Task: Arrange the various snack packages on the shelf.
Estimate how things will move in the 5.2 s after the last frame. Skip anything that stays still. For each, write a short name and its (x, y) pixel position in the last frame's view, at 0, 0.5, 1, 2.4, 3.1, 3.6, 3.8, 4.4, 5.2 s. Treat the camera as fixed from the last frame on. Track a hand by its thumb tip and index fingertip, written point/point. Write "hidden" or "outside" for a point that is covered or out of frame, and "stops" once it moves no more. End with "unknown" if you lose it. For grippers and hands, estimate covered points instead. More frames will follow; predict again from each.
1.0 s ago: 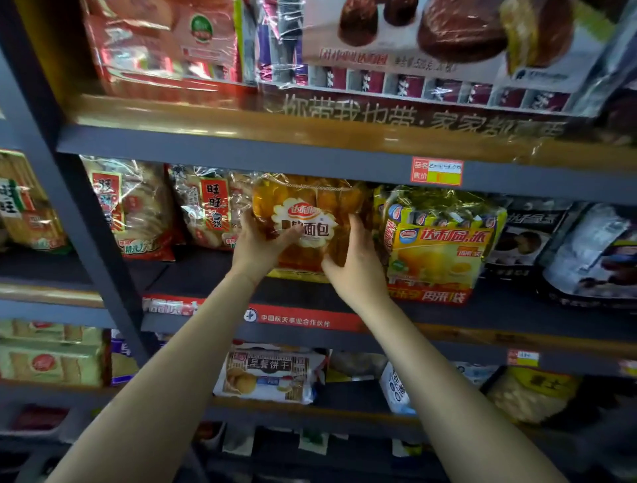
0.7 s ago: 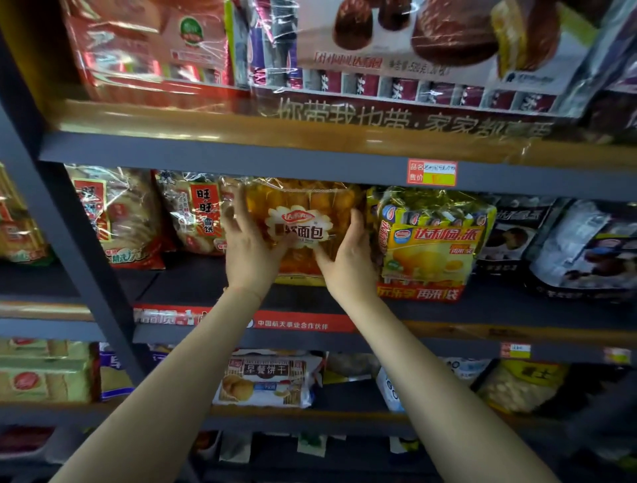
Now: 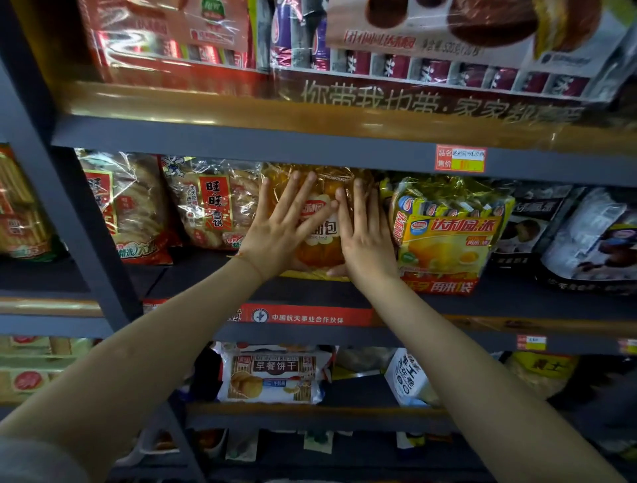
yellow egg pie bag: (446, 237) (446, 237) (446, 237) (421, 233) stops
brown and silver chocolate pie bag: (597, 242) (597, 242) (597, 242) (597, 242) (597, 242) (597, 242) (597, 242) (595, 243) (570, 244)
left hand: (313, 260)/(327, 194) (283, 259)/(304, 208) (296, 269)/(315, 198) (400, 258)/(368, 241) (396, 254)/(384, 247) (453, 275)/(475, 210) (445, 271)/(473, 206) (568, 239)/(551, 235) (614, 236)/(571, 222)
right hand: (328, 273)/(347, 191) (341, 240)/(331, 211) (333, 277)/(338, 191) (448, 256)/(461, 240) (450, 259)/(461, 240) (489, 264)/(503, 204) (500, 250)/(512, 200) (627, 259)/outside outside

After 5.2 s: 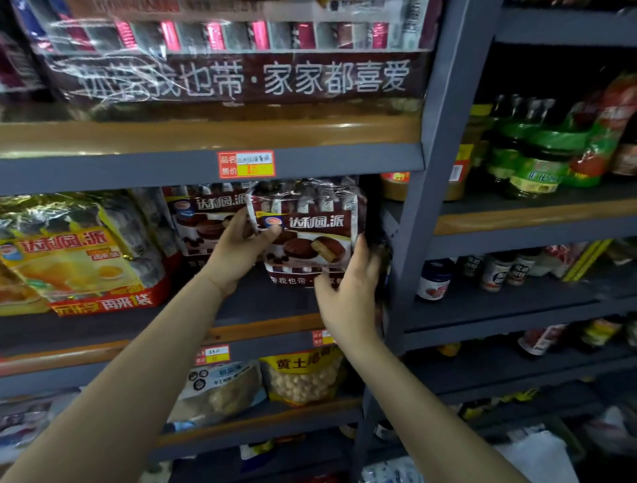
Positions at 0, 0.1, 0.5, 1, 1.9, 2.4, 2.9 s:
yellow egg pie bag: (82, 254) (82, 254) (82, 254) (82, 254) (82, 254) (78, 254) (61, 254)
brown and silver chocolate pie bag: (307, 232) (313, 231) (319, 231) (323, 224) (320, 225) (314, 229) (314, 229)
left hand: (283, 225)/(272, 212) (290, 227)/(277, 215) (294, 224)/(265, 199) (297, 218)/(261, 179) (279, 232)/(260, 199) (60, 263)/outside outside
right hand: (321, 269)/(364, 231) (325, 271)/(370, 234) (314, 257)/(366, 215) (296, 250)/(354, 196) (291, 268)/(312, 196) (136, 294)/(103, 245) (93, 309)/(90, 243)

